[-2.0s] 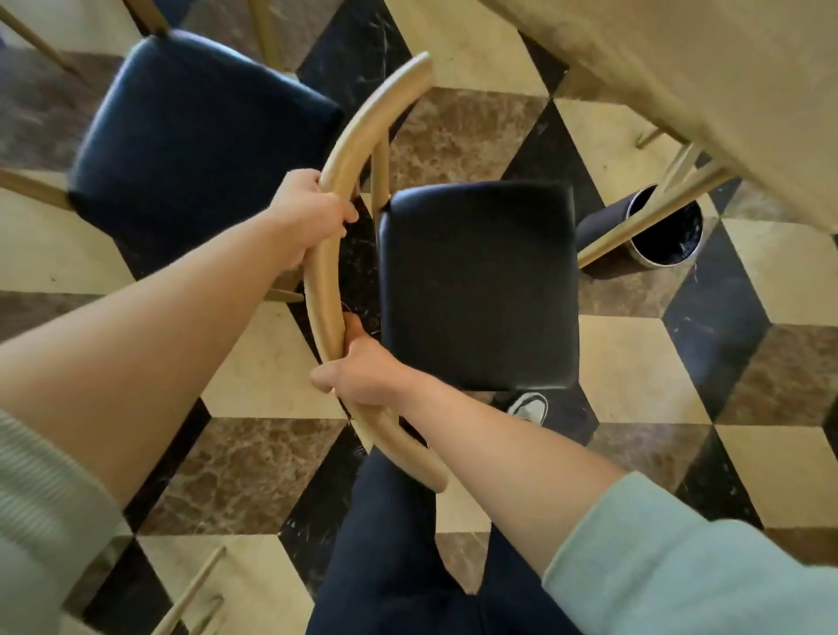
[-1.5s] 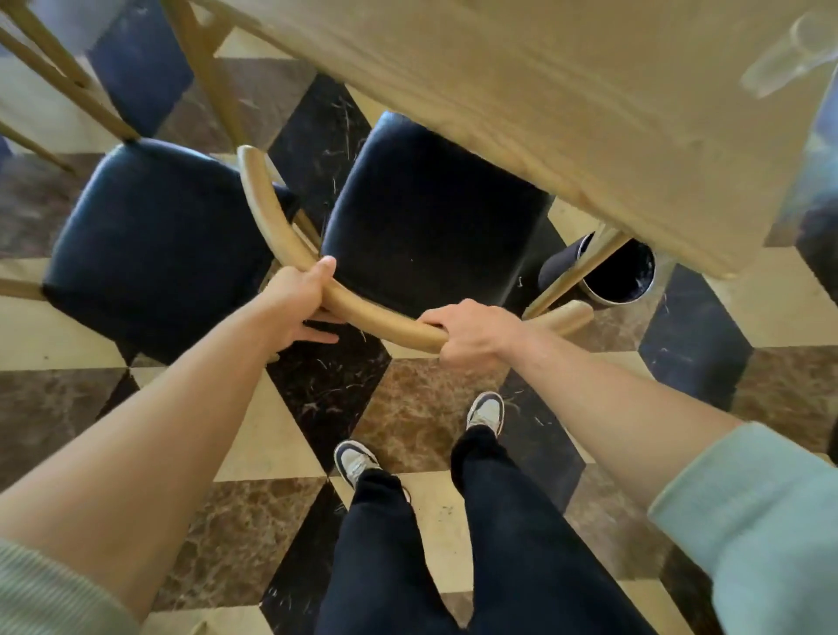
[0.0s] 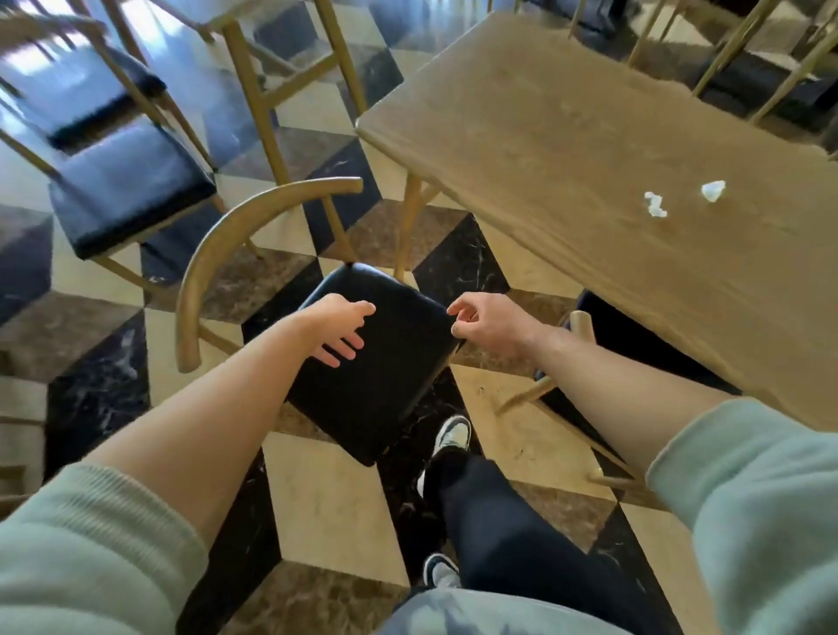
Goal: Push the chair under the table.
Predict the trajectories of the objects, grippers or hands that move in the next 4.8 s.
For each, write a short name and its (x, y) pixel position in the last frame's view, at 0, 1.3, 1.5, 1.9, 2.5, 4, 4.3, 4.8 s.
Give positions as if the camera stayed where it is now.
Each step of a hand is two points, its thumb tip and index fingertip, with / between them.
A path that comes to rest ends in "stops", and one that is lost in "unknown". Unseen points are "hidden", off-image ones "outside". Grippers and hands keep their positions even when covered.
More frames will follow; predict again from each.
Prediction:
wooden chair with black seat: (347, 340) (315, 294) (338, 275) (416, 240) (424, 217) hidden hidden hidden
wooden chair with black seat: (124, 183) (124, 183) (124, 183) (124, 183) (124, 183) (55, 113) (74, 124) (36, 100)
left hand: (369, 306)/(363, 324) (278, 208)/(276, 202) (294, 200)/(288, 195) (352, 220)/(341, 227) (365, 203)/(355, 234) outside (24, 12)/(43, 17) (3, 17)/(8, 14)
right hand: (451, 326)/(448, 315) (183, 272)/(214, 268) (217, 273)/(240, 267) (384, 298)/(381, 284) (402, 255)/(414, 241) outside outside outside

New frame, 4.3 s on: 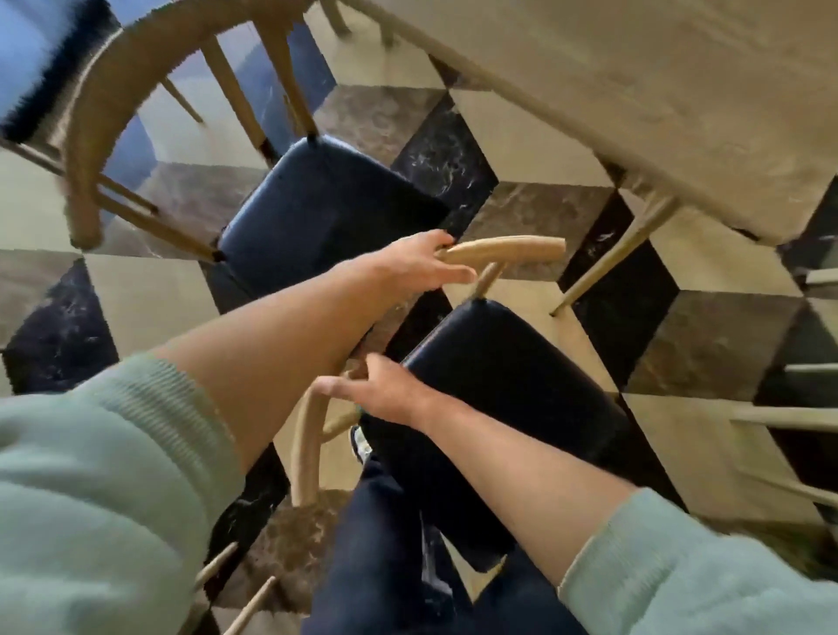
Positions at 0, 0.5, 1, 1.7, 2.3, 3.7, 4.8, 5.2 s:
wooden chair with black seat: (478, 399) (424, 369) (389, 350) (460, 225) (514, 209) (444, 128) stops
wooden chair with black seat: (308, 203) (308, 203) (308, 203) (308, 203) (308, 203) (284, 226) (338, 127) (351, 130)
left hand: (471, 274)/(454, 244) (366, 248)/(369, 237) (307, 223)/(313, 210) (369, 233)/(351, 239) (456, 200)/(442, 221) (115, 0)/outside (156, 9)/(153, 18) outside/(174, 25)
right hand: (317, 383)/(349, 371) (220, 371)/(265, 349) (170, 360)/(228, 340) (484, 333)/(468, 328) (569, 281)/(569, 283) (18, 92)/(80, 111) (250, 107)/(244, 99) (303, 100)/(293, 97)

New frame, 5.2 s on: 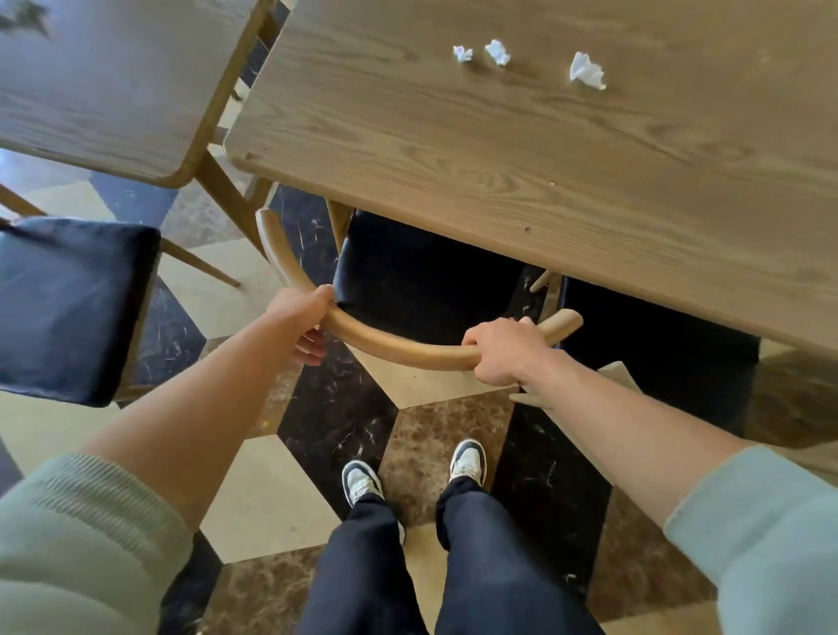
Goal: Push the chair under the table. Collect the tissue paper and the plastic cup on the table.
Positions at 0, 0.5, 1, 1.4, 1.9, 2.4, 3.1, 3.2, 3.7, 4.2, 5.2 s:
wooden chair with black seat: (426, 288) (420, 255) (420, 255) (420, 255) (420, 255) (420, 255) (420, 255) (420, 255) (420, 255) hidden hidden
wooden chair with black seat: (65, 308) (65, 308) (65, 308) (65, 308) (64, 292) (62, 283) (119, 235) (135, 238) (168, 243) (162, 201) (162, 201)
left hand: (329, 291)/(320, 319) (104, 293)/(113, 325) outside outside outside outside outside outside outside outside outside
right hand: (484, 369)/(464, 360) (210, 290)/(209, 286) outside outside outside outside outside outside outside outside outside

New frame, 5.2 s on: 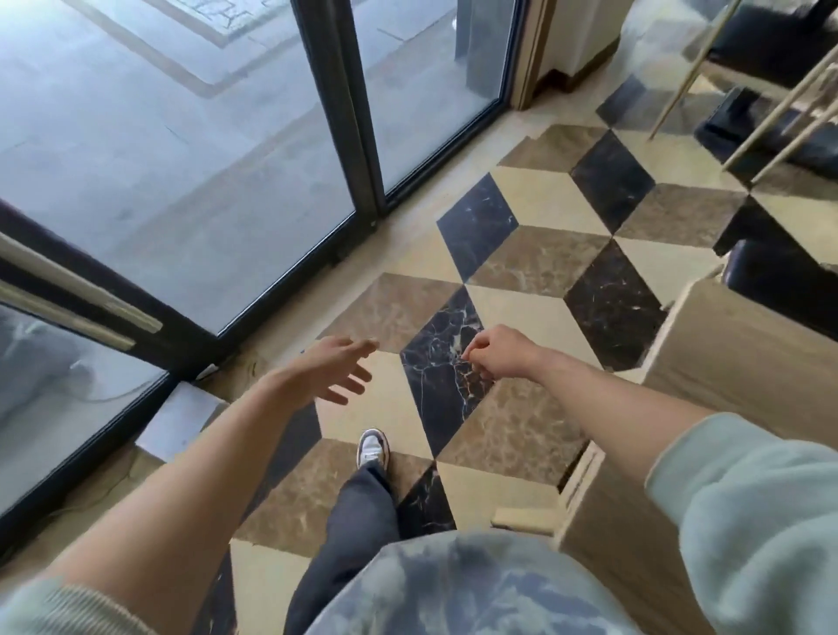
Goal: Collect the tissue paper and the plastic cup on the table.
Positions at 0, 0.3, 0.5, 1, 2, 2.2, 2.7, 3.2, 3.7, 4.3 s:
wooden chair with black seat: (786, 281) (786, 281) (786, 281) (786, 281) (786, 281) (786, 281) outside outside outside (818, 365)
left hand: (374, 340)/(371, 357) (421, 197)/(412, 224) (507, 133)/(495, 160) (716, 58)/(690, 79) outside outside outside outside outside outside
right hand: (472, 353)/(468, 365) (507, 248)/(501, 260) (568, 206)/(558, 212) (743, 130)/(732, 134) outside outside outside outside outside outside

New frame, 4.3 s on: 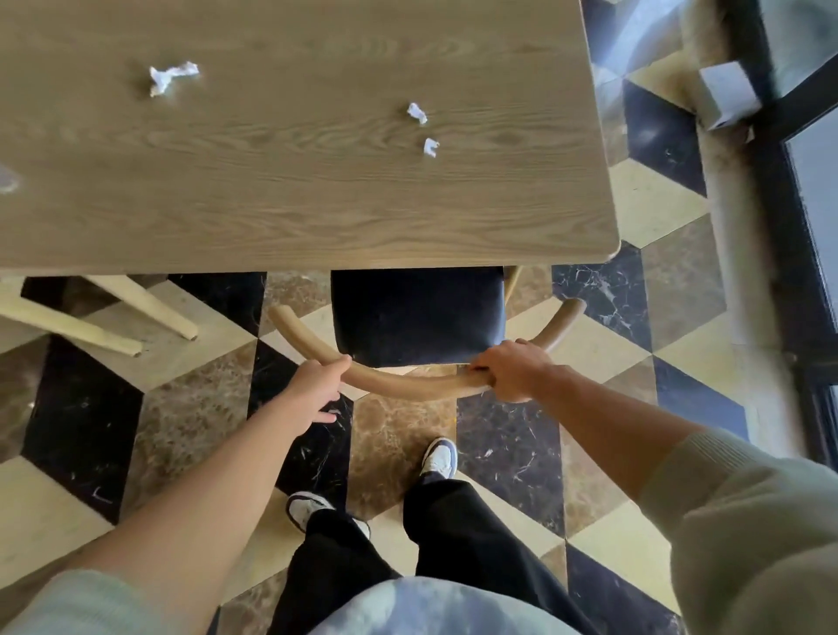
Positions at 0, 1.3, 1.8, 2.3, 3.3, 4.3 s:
wooden chair with black seat: (419, 327) (371, 339) stops
clear plastic cup: (7, 179) (7, 179) (7, 179) (7, 179) outside outside
long twisted white tissue: (170, 76) (170, 76) (169, 75) (191, 127) outside outside
left hand: (348, 356)/(334, 367) (198, 84)/(190, 106) (155, 148)/(142, 150) (82, 209)/(77, 214) outside outside
right hand: (495, 379)/(470, 375) (411, 110)/(425, 104) (154, 61)/(155, 46) (166, 127)/(158, 124) outside outside

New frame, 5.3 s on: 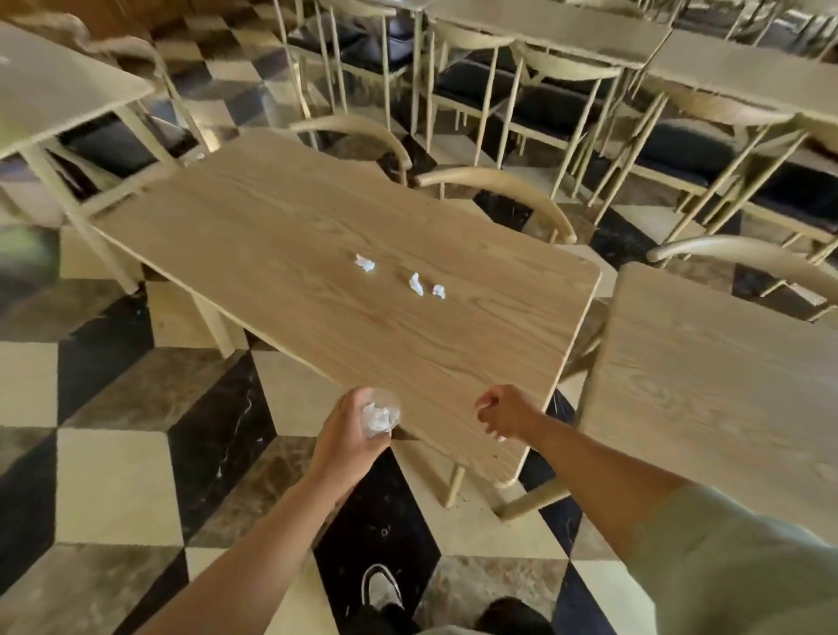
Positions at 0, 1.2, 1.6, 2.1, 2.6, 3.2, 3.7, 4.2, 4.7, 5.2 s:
clear plastic cup: (378, 412) (177, 250) (87, 244) outside outside outside outside outside outside outside
large crumpled white tissue: (365, 263) (149, 187) (16, 181) hidden hidden hidden hidden hidden hidden hidden
left hand: (390, 430)/(376, 394) (171, 241)/(160, 221) (75, 226)/(66, 215) outside outside outside outside outside outside outside
right hand: (487, 415)/(481, 414) (173, 216)/(169, 212) (63, 217)/(65, 221) outside outside outside outside outside outside outside

